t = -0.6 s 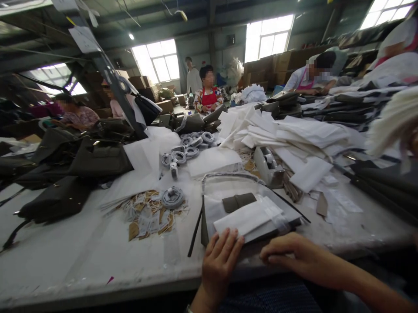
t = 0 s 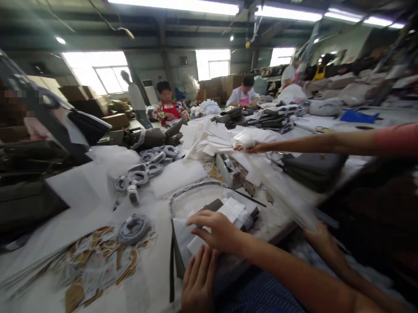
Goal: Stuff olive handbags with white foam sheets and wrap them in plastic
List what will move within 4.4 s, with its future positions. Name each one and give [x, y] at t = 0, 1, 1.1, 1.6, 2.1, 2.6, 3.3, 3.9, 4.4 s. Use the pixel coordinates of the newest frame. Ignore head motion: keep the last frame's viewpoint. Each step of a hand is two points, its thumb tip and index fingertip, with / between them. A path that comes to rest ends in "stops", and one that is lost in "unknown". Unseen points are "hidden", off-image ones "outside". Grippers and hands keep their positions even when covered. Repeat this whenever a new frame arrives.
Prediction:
olive handbag with white foam sheets: [216, 226] [216, 226] [216, 226] [208, 226] [172, 191] [125, 195] [143, 196] [168, 183] [169, 183]
long clear plastic sleeve: [208, 248] [208, 248] [208, 248] [208, 248] [208, 248] [194, 209] [227, 206] stops
left hand: [207, 269]/[216, 251] [209, 264]/[219, 250] [209, 264]/[218, 250] [198, 260]/[207, 245] [152, 226]/[154, 209] [112, 224]/[108, 207] [127, 225]/[126, 208] [156, 208]/[157, 193] [157, 205]/[160, 193]
right hand: [193, 229]/[188, 222] [264, 262]/[251, 254] [265, 263]/[253, 255] [243, 230]/[235, 224] [207, 247]/[204, 232] [202, 226]/[203, 225] [231, 230]/[224, 211] [232, 241]/[224, 227] [217, 241]/[213, 222]

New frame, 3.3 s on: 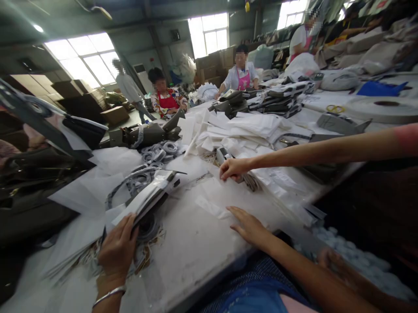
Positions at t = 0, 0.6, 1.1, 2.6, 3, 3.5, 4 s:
olive handbag with white foam sheets: [148, 199] [169, 186] [171, 184] [167, 183] stops
long clear plastic sleeve: [219, 211] [219, 211] [219, 211] [228, 211] [247, 198] [241, 197] [241, 205]
left hand: [137, 226]/[133, 213] [160, 211]/[160, 198] [162, 206]/[163, 194] [214, 184]/[216, 185] [226, 185]/[225, 185] [234, 184]/[237, 187] [236, 184]/[238, 186]
right hand: [233, 226]/[226, 207] [233, 236]/[226, 223] [219, 236]/[215, 218] [239, 221]/[239, 222] [245, 201]/[238, 192] [242, 199]/[238, 203] [240, 206]/[237, 213]

